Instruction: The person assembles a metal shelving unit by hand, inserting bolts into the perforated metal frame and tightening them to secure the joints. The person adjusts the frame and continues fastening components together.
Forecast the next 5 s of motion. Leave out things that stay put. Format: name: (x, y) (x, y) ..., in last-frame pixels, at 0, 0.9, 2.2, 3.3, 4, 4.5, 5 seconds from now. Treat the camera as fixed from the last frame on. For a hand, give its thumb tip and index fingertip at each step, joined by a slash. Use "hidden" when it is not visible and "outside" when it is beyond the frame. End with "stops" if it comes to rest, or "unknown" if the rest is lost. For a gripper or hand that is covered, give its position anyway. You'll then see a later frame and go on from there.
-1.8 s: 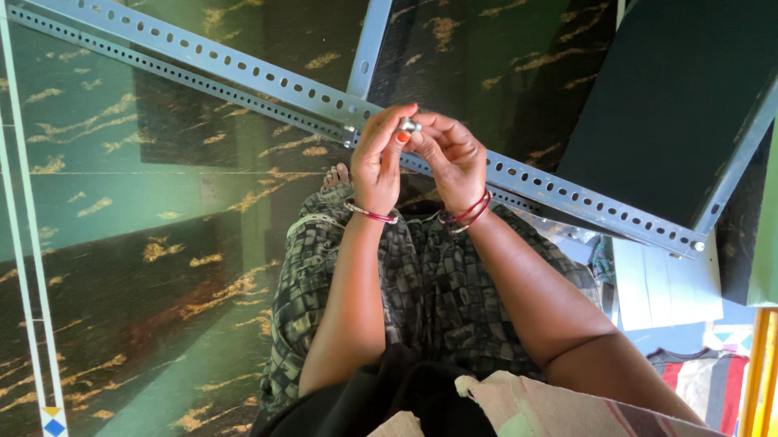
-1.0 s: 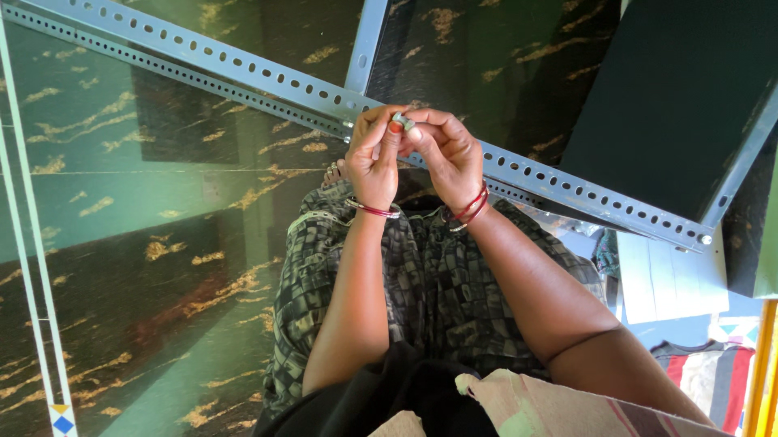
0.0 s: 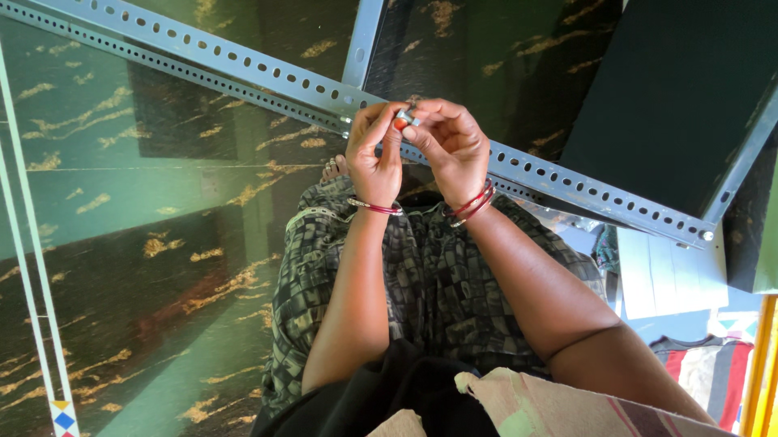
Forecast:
small silver bolt: (406, 117) (402, 115) hidden (360, 115) (357, 87) (368, 91) (363, 93)
small silver nut: (415, 121) (409, 118) hidden hidden (548, 211) (447, 197) (454, 198)
right hand: (410, 134)/(422, 108) (410, 134)/(416, 121) (434, 175)/(432, 157) (553, 220)/(555, 209) (554, 233)/(555, 218) (453, 206)/(451, 192) (459, 205)/(458, 190)

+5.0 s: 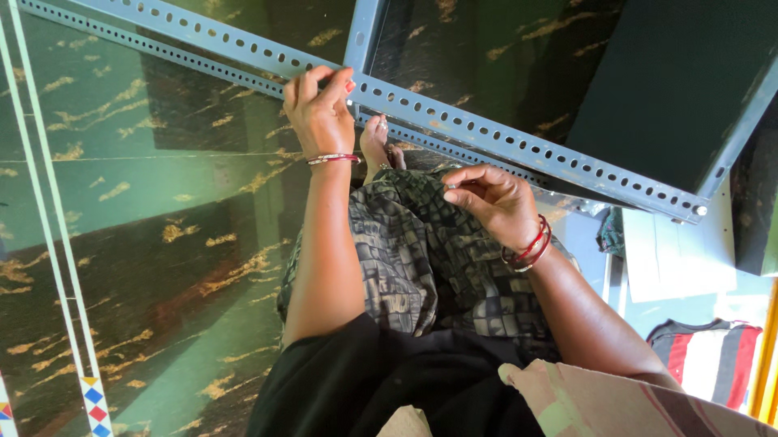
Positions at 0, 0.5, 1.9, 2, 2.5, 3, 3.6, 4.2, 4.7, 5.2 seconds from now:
small silver nut: (446, 188) (455, 133) hidden hidden hidden hidden hidden hidden hidden hidden
left hand: (344, 86)/(350, 69) (350, 77)/(309, 43) (345, 75)/(242, 51) (347, 76)/(253, 44) (339, 82)/(342, 65) (342, 79)/(343, 64) (342, 80)/(344, 68) stops
right hand: (452, 196)/(451, 180) (460, 140)/(458, 125) (364, 90)/(351, 84) (364, 90)/(349, 83) stops

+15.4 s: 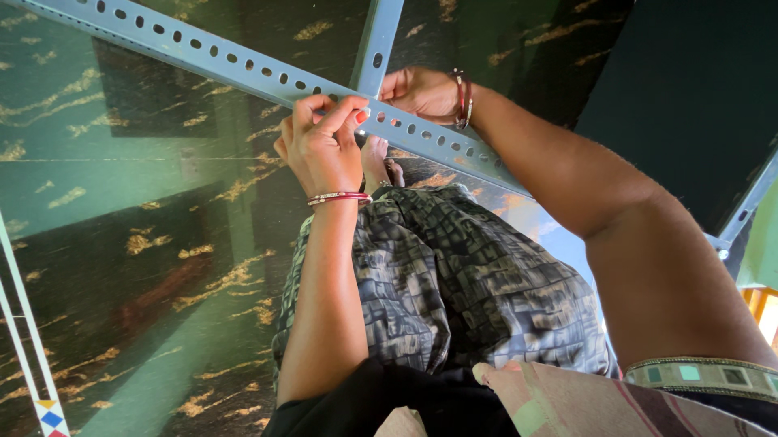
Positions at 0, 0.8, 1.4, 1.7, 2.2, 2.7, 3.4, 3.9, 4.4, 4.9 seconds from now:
left hand: (359, 113)/(363, 104) (370, 115)/(369, 103) (371, 115)/(370, 102) (374, 114)/(368, 106) (379, 111)/(367, 105) (385, 112)/(359, 92) (385, 114)/(360, 94) (368, 118)/(370, 100) (366, 130)/(368, 100) (385, 117)/(359, 96)
right hand: (381, 116)/(366, 111) (384, 98)/(377, 110) (384, 98)/(374, 110) (384, 98)/(372, 109) (384, 97)/(370, 108) (384, 94)/(369, 107) (388, 79)/(381, 105) (389, 78)/(382, 106) (389, 73)/(380, 110) (388, 73)/(377, 112)

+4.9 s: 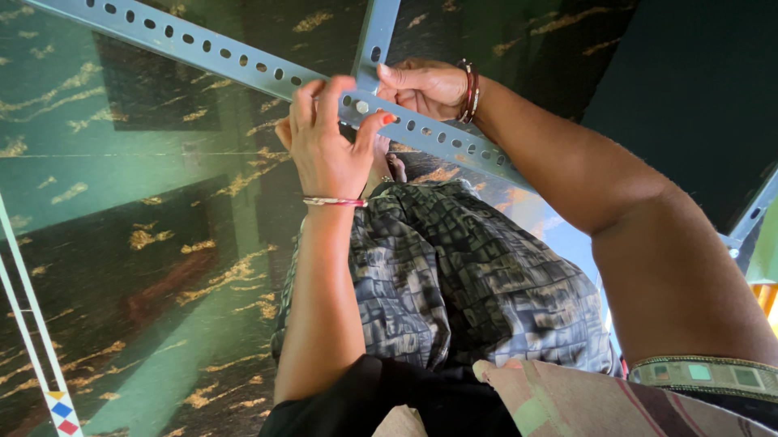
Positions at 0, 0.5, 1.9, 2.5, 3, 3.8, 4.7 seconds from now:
left hand: (382, 111)/(354, 90) (376, 107)/(348, 93) (357, 108)/(353, 94) (370, 110)/(360, 99) (362, 109)/(362, 102) (367, 107)/(362, 97) (381, 122)/(366, 99)
right hand: (384, 66)/(374, 106) (386, 65)/(377, 104) (381, 57)/(367, 101) (381, 55)/(368, 101) (380, 56)/(368, 104) (389, 47)/(367, 103) (387, 58)/(365, 111)

